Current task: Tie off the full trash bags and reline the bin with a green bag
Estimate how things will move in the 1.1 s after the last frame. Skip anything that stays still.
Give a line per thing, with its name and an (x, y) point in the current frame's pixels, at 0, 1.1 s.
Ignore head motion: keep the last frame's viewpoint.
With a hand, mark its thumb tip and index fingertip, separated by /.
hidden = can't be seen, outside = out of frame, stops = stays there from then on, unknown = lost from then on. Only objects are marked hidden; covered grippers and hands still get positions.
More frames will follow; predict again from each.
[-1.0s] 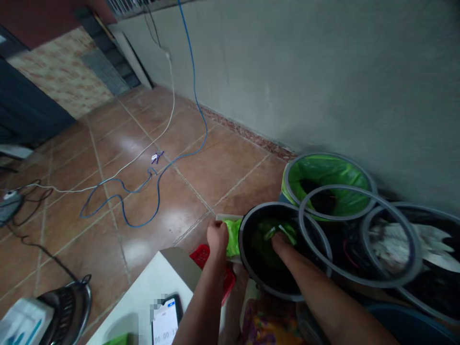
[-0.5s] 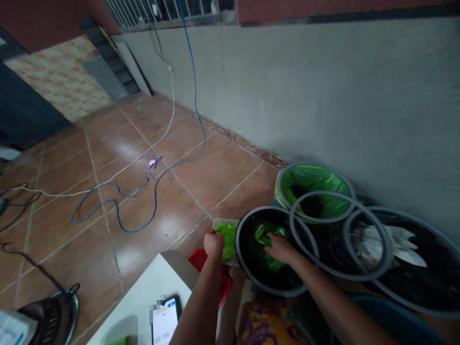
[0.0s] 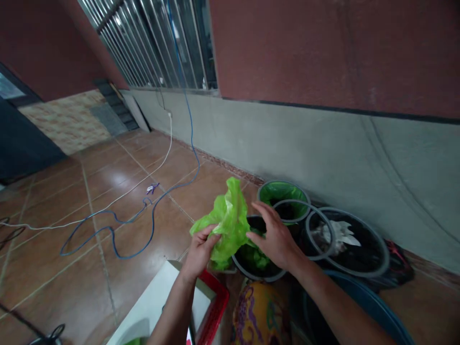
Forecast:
right hand: (252, 230)/(252, 206) outside

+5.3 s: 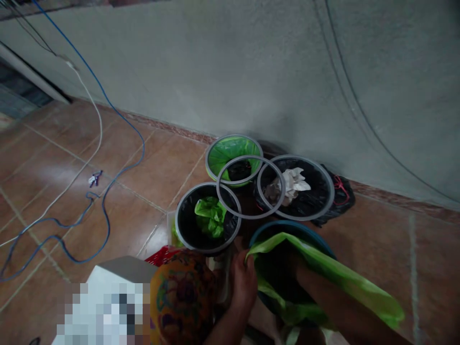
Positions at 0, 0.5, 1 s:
green plastic bin liner: (309, 278) (289, 261) (283, 262)
left hand: (249, 256)/(255, 255) (247, 256)/(251, 254) (262, 251)/(252, 232)

